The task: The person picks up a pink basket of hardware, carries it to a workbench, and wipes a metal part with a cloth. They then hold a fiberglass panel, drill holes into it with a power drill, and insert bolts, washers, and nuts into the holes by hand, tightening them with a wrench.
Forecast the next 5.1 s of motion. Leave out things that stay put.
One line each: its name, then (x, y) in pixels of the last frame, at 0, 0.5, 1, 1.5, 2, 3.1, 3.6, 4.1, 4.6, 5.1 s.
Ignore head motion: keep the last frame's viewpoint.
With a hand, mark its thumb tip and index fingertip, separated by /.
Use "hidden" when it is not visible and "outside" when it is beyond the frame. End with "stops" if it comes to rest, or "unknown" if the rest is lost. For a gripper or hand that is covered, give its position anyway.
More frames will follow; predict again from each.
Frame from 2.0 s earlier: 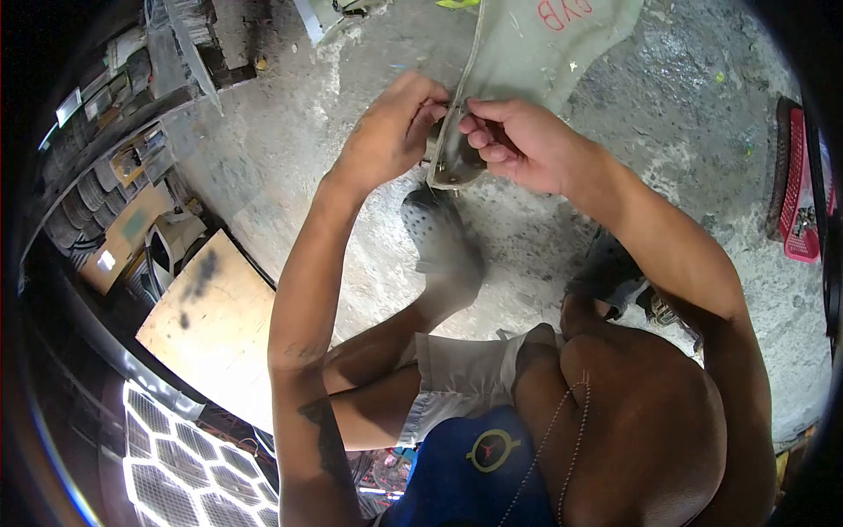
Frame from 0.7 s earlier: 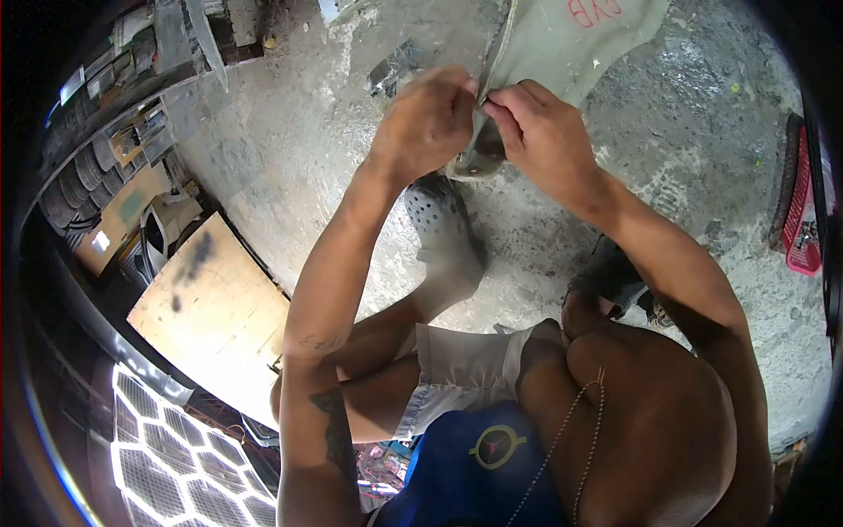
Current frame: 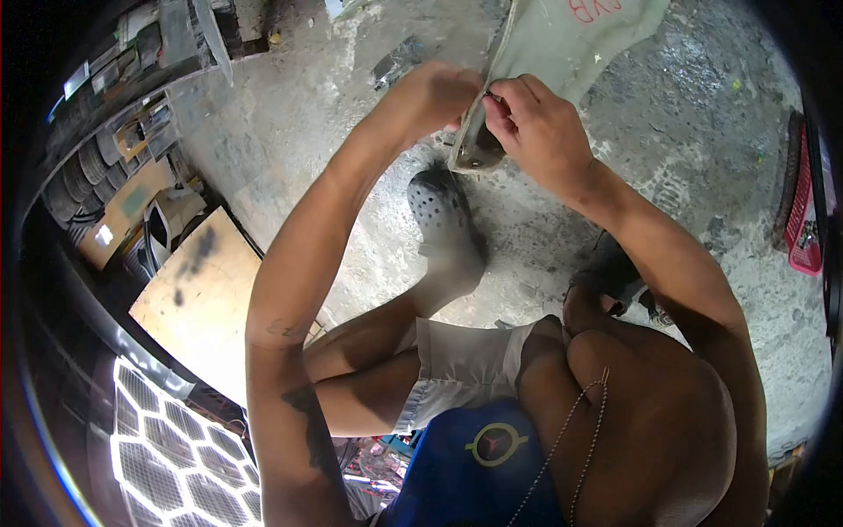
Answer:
grey-green fiberglass panel with red lettering: (556, 50) (558, 43) (562, 54) (561, 58) (544, 66) (554, 61) (550, 66) stops
metal bolt with washer: (485, 92) (488, 91) (507, 111) (514, 114) hidden (511, 109) (505, 113) stops
left hand: (474, 79)/(465, 104) (467, 84)/(470, 93) (491, 96)/(488, 118) (496, 100)/(478, 108) (489, 110)/(476, 101) (496, 95)/(487, 91) (499, 89)/(484, 95) (510, 96)/(489, 112) (510, 105)/(492, 108) (494, 95)/(488, 103)
right hand: (489, 102)/(501, 95) (491, 104)/(504, 94) (508, 122)/(514, 111) (515, 121)/(529, 115) (510, 123)/(522, 113) (509, 123)/(519, 119) (506, 124)/(518, 104) (519, 123)/(525, 103) (518, 125)/(528, 114) (508, 124)/(523, 114)

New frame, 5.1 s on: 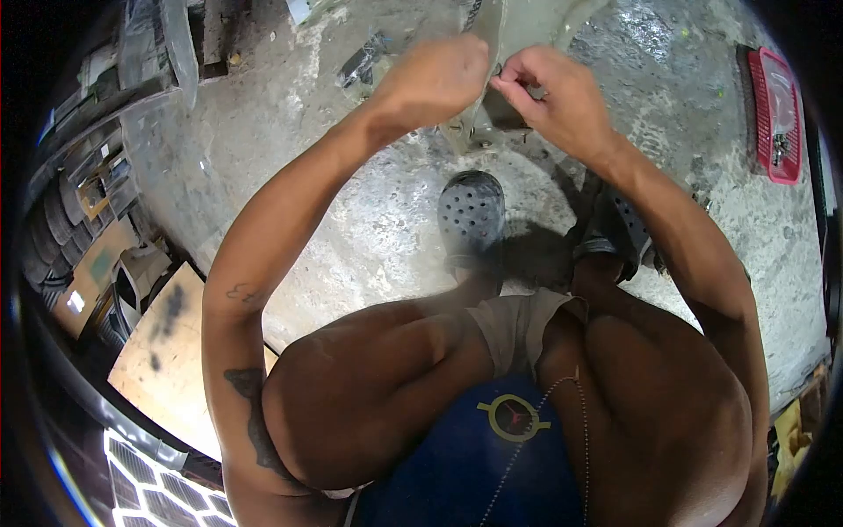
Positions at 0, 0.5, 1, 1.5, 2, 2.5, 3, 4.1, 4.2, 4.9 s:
grey-green fiberglass panel with red lettering: (535, 24) (534, 24) (532, 24) (529, 25) (524, 26) (511, 25) (504, 30) (514, 34) stops
left hand: (483, 52)/(474, 69) (488, 59)/(474, 58) (496, 58)/(476, 62) (490, 68)/(468, 68) (488, 54)/(473, 80) (478, 56)/(468, 83) (465, 44)/(457, 63) (468, 46)/(468, 80) stops
right hand: (501, 79)/(513, 70) (505, 79)/(513, 68) (509, 80)/(517, 72) (501, 76)/(515, 78) (495, 75)/(507, 68) (492, 75)/(508, 69) (494, 70)/(502, 64) (492, 72)/(495, 65) (492, 71)/(495, 62) (488, 72)/(493, 57)

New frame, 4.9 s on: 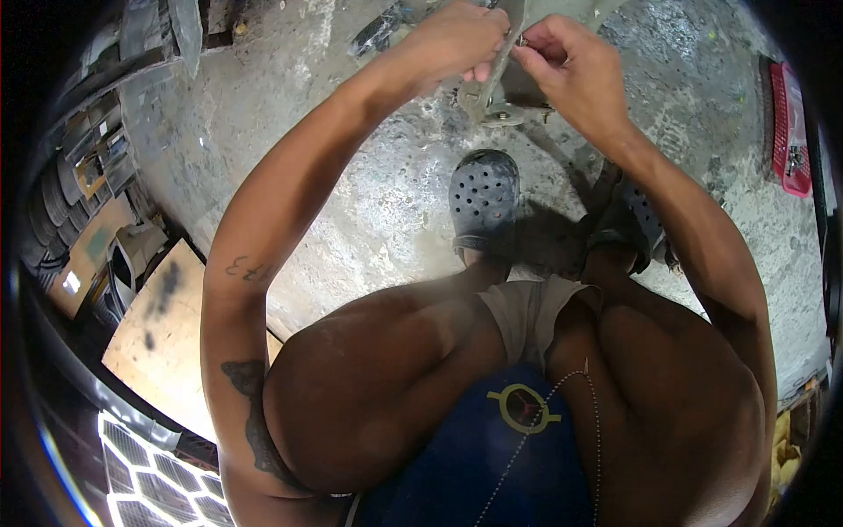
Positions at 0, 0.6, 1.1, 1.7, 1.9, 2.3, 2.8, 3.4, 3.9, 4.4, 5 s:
grey-green fiberglass panel with red lettering: (547, 9) (523, 21) (518, 20) (533, 13) (531, 12) (533, 10) (528, 11) (542, 14) (540, 13) (550, 15) (558, 22)
metal bolt with washer: (520, 41) (518, 36) (522, 35) (522, 43) (523, 40) (521, 39) (509, 32) (527, 40) (527, 39) (543, 37) (546, 50)
left hand: (499, 20)/(498, 54) (490, 21)/(480, 51) (499, 17)/(491, 53) (498, 19)/(493, 52) (499, 19)/(494, 52) (497, 20)/(493, 52) (490, 13)/(479, 49) (506, 36)/(507, 42) (508, 21)/(487, 37) (519, 20)/(500, 44) (519, 17)/(504, 62)
right hand: (518, 47)/(525, 33) (522, 52)/(523, 51) (511, 43)/(524, 40) (526, 55)/(526, 44) (526, 49)/(533, 40) (521, 51)/(523, 41) (516, 49)/(518, 33) (529, 47)/(531, 42) (522, 49)/(525, 42) (534, 51)/(538, 43) (539, 64)/(547, 50)

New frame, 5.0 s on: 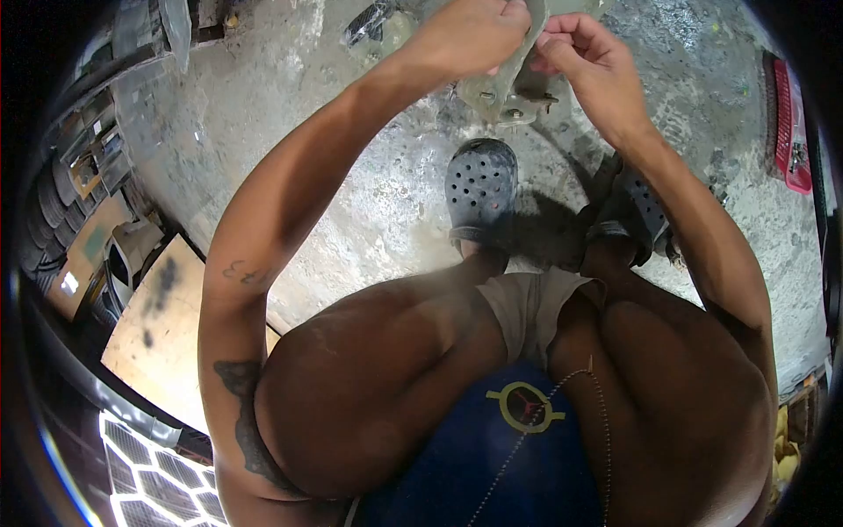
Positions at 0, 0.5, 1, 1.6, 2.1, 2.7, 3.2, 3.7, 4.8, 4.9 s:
grey-green fiberglass panel with red lettering: (557, 8) (555, 7) (561, 7) outside outside outside outside outside (544, 14) (544, 14)
metal bolt with washer: (545, 36) (542, 37) (556, 32) (546, 48) (540, 34) (535, 37) (540, 43) (569, 49) outside outside
left hand: (517, 2)/(501, 48) (517, 5)/(501, 47) (525, 5)/(507, 40) (530, 3)/(508, 45) outside/(501, 42) (517, 2)/(500, 39) (521, 1)/(500, 40) outside/(466, 9) outside outside
right hand: (537, 50)/(547, 35) (538, 54)/(548, 35) (550, 39)/(542, 24) (558, 32)/(548, 32) (550, 30)/(543, 31) (552, 28)/(539, 29) (556, 36)/(549, 32) (585, 49)/(580, 45) outside outside

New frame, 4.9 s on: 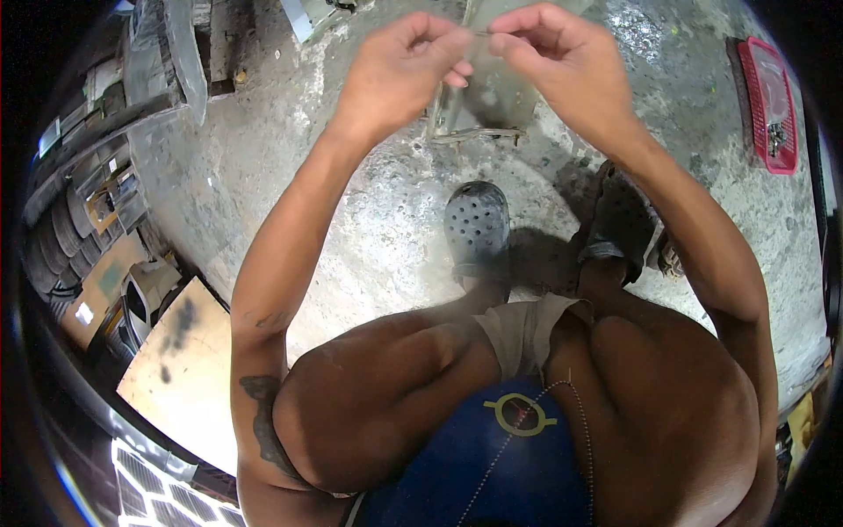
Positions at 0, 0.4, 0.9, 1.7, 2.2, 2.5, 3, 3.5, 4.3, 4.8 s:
metal bolt with washer: (483, 33) (497, 48) (578, 63) (660, 95) (665, 74) (663, 79) hidden hidden hidden hidden
left hand: (470, 34)/(463, 42) (493, 45)/(488, 41) (578, 31)/(568, 9) (593, 119)/(591, 110) (641, 77)/(634, 50) (645, 77)/(649, 56) (661, 103)/(689, 78) (365, 129)/(369, 115) (424, 121)/(429, 118) (423, 117)/(429, 105)
right hand: (505, 42)/(499, 37) (520, 48)/(508, 35) (641, 13)/outside (676, 100)/(667, 82) (688, 95)/(685, 75) (683, 93)/(677, 74) (708, 107)/(683, 96) (795, 150)/(789, 140) (445, 120)/(455, 118) (441, 122)/(450, 114)

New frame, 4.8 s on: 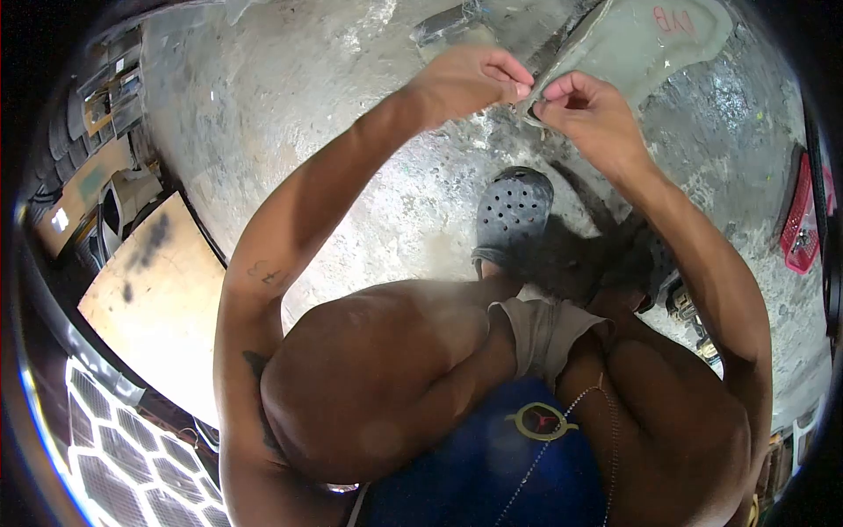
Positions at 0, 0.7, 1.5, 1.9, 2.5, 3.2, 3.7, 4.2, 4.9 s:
grey-green fiberglass panel with red lettering: (630, 47) (630, 47) (630, 47) (603, 63) (557, 36) (594, 14) stops
metal bolt with washer: (535, 105) (586, 95) (608, 72) (719, 134) (716, 169) (693, 154) (713, 166) (706, 160) (714, 176)
small metal nut: hidden hidden hidden hidden hidden hidden (687, 127) (699, 141) (718, 169)
left hand: (523, 91)/(528, 80) (504, 76)/(506, 69) (597, 68)/(597, 52) (521, 121)/(534, 108) (511, 37)/(510, 18) (575, 140)/(586, 135) (677, 117)/(679, 99) (691, 146)/(695, 124) (704, 175)/(721, 162)
right hand: (541, 103)/(548, 99) (593, 104)/(598, 100) (622, 85)/(619, 73) (723, 145)/(713, 120) (722, 177)/(714, 156) (698, 159)/(686, 139) (711, 183)/(711, 154) (707, 177)/(715, 156) (727, 190)/(704, 172)

